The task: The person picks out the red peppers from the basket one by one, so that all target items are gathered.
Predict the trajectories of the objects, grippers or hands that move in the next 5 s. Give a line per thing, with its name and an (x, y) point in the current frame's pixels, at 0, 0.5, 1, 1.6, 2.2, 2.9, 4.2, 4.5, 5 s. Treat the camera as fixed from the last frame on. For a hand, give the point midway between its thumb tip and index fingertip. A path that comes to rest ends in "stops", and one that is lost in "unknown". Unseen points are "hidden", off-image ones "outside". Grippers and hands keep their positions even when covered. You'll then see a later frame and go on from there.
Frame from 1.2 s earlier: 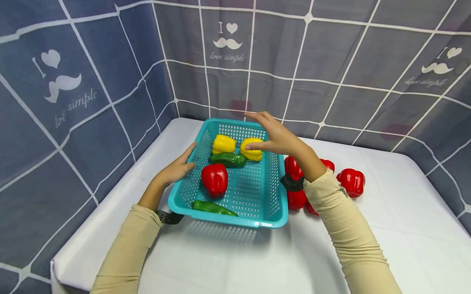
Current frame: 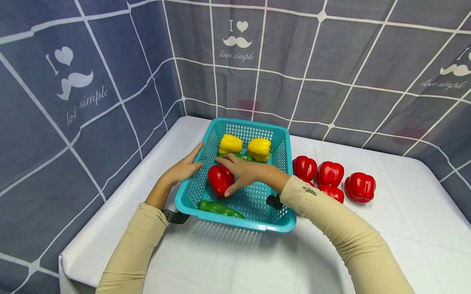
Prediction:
red bell pepper: (220, 180) (219, 181) (218, 183) (221, 180) (227, 170) (281, 159) (367, 197) (370, 205) (366, 211)
right hand: (217, 176) (217, 182) (214, 183) (218, 180) (226, 170) (280, 158) (367, 198) (372, 208) (368, 213)

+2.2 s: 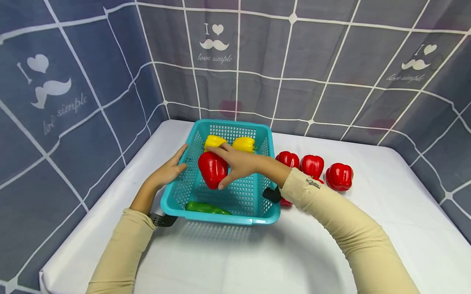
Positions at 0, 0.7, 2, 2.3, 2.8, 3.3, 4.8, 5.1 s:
red bell pepper: (213, 169) (264, 154) (346, 185) (349, 193) (346, 199) (345, 200) stops
right hand: (211, 169) (262, 154) (345, 186) (350, 195) (347, 201) (345, 202) (349, 206) (350, 206)

